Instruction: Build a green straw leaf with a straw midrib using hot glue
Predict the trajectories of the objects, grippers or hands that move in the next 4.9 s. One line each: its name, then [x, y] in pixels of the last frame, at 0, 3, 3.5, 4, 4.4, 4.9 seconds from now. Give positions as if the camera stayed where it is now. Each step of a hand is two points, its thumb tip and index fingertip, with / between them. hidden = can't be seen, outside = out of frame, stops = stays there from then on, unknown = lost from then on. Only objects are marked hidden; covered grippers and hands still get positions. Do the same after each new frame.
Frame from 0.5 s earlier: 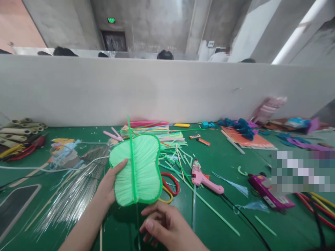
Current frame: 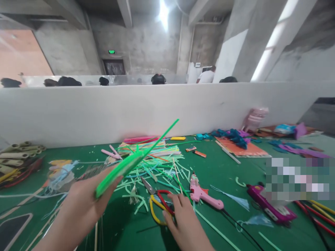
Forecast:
green leaf-shaped fan: [121, 169] hidden hidden [113, 187] [142, 202] [145, 207]
yellow-handled scissors: [153, 199] [169, 198] [163, 204] [168, 208] [181, 223] [181, 223]
right hand: [167, 211]/[164, 199] [158, 197]/[162, 193] [162, 204]/[165, 201] [172, 194]/[166, 185] [164, 173]/[159, 176] [163, 177]/[163, 181]

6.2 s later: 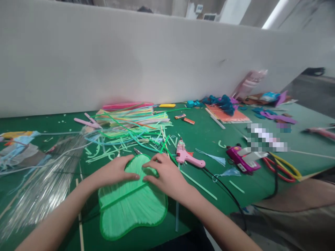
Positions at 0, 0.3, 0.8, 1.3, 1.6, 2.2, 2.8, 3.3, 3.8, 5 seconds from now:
left hand: [141, 177]/[142, 165] [142, 175]/[142, 157] [135, 154]/[136, 167] [129, 141]/[127, 152] [129, 142]/[129, 149] [129, 154]/[123, 167] [128, 149]/[126, 161] [136, 152]/[134, 163] [143, 181]/[147, 176] [132, 152]/[128, 157]
right hand: [145, 178]/[144, 167] [148, 167]/[147, 169] [156, 147]/[157, 154] [138, 175]/[134, 158] [139, 149]/[140, 159] [143, 163]/[141, 163] [144, 165]/[143, 167] [150, 146]/[149, 147] [158, 168]/[155, 167] [156, 174]/[153, 176]

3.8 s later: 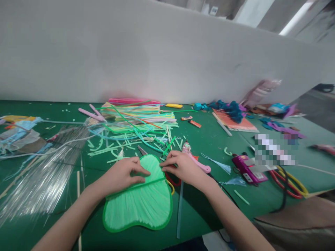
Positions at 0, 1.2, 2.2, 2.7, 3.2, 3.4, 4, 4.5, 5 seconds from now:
left hand: [147, 181]/[151, 176] [138, 150]/[134, 155] [139, 150]/[134, 154] [141, 154]/[139, 158] [145, 161]/[139, 167] [135, 159]/[133, 159] [142, 162]/[141, 165] [126, 139]/[126, 149] [134, 146]/[135, 150]
right hand: [162, 169]/[159, 167] [161, 176]/[157, 177] [155, 180]/[154, 179] [152, 165]/[152, 167] [157, 155]/[159, 158] [159, 155]/[160, 158] [157, 159]/[157, 162] [147, 150]/[148, 152] [135, 151]/[135, 151]

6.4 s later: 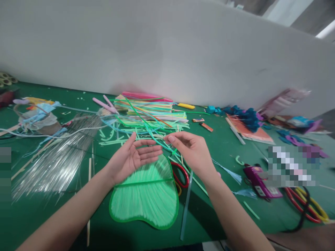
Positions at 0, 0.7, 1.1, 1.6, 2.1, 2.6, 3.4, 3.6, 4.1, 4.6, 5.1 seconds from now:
left hand: [138, 133]/[153, 143] [154, 152]/[154, 152] [156, 150]/[152, 157] [147, 140]/[145, 145] [150, 146]/[149, 140] [132, 134]/[130, 134] [151, 159]/[148, 156] [152, 159]/[148, 158] [151, 158]/[148, 158] [151, 157]/[148, 158] [145, 148]/[142, 152]
right hand: [168, 137]/[166, 139] [162, 144]/[160, 144] [140, 166]/[141, 158] [164, 133]/[160, 135] [157, 136]/[146, 143] [158, 156]/[151, 139] [179, 186]/[176, 180] [177, 181]/[174, 178] [177, 178]/[175, 182] [196, 173]/[192, 179] [189, 173]/[191, 179]

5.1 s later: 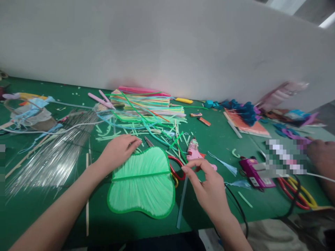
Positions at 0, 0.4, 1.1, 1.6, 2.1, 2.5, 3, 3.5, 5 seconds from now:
left hand: [142, 142]/[139, 147] [137, 134]/[137, 138] [146, 140]/[147, 146] [148, 142]/[148, 144] [151, 149]/[153, 139] [152, 147]/[152, 143] [145, 141]/[144, 143] [148, 149]/[138, 149] [116, 128]/[115, 129]
right hand: [185, 166]/[186, 171] [185, 157]/[183, 170] [141, 155]/[143, 145] [162, 137]/[163, 137] [154, 141]/[149, 140] [155, 140]/[146, 139] [160, 136]/[151, 141] [152, 145]/[148, 162] [165, 134]/[166, 133]

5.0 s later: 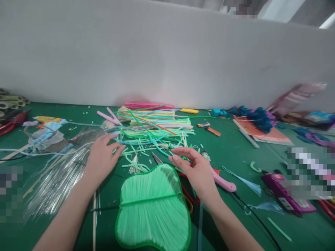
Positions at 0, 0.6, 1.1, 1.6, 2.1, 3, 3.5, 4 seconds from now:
long green pipe cleaner: [145, 128] [145, 128] [144, 119] [142, 107] [249, 191] [163, 176] [139, 131] [130, 149]
left hand: [123, 146]/[122, 147] [145, 139]/[146, 132] unknown
right hand: [175, 154]/[175, 151] [210, 161]/[201, 155] [214, 162]/[202, 159] [209, 161]/[198, 158] [203, 190]/[192, 181] [212, 162]/[203, 162] [174, 129]/[172, 130] [145, 162]/[148, 158]

